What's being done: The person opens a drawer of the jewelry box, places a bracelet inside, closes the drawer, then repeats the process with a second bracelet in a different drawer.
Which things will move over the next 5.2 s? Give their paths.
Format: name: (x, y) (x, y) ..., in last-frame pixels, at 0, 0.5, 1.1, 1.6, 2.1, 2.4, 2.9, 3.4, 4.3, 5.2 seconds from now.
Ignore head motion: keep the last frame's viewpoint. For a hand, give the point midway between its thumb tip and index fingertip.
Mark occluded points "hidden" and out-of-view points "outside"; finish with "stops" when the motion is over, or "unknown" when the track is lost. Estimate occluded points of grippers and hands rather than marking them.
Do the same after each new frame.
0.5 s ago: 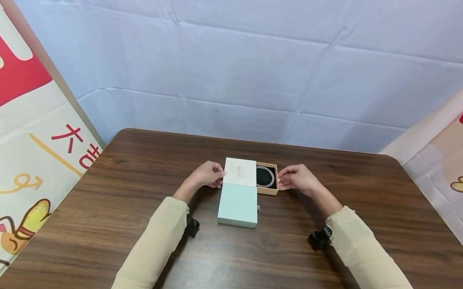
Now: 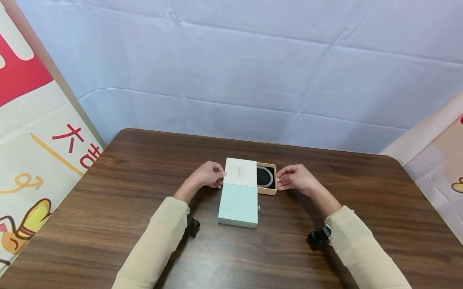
tan cardboard jewelry box drawer: (267, 178) (265, 178) (264, 178) (262, 178) (261, 178) (260, 177) (259, 176) (258, 176) (257, 175) hidden
right hand: (283, 178) (281, 178) (278, 177) (275, 177) (273, 178) (271, 177) (269, 178) (267, 178) stops

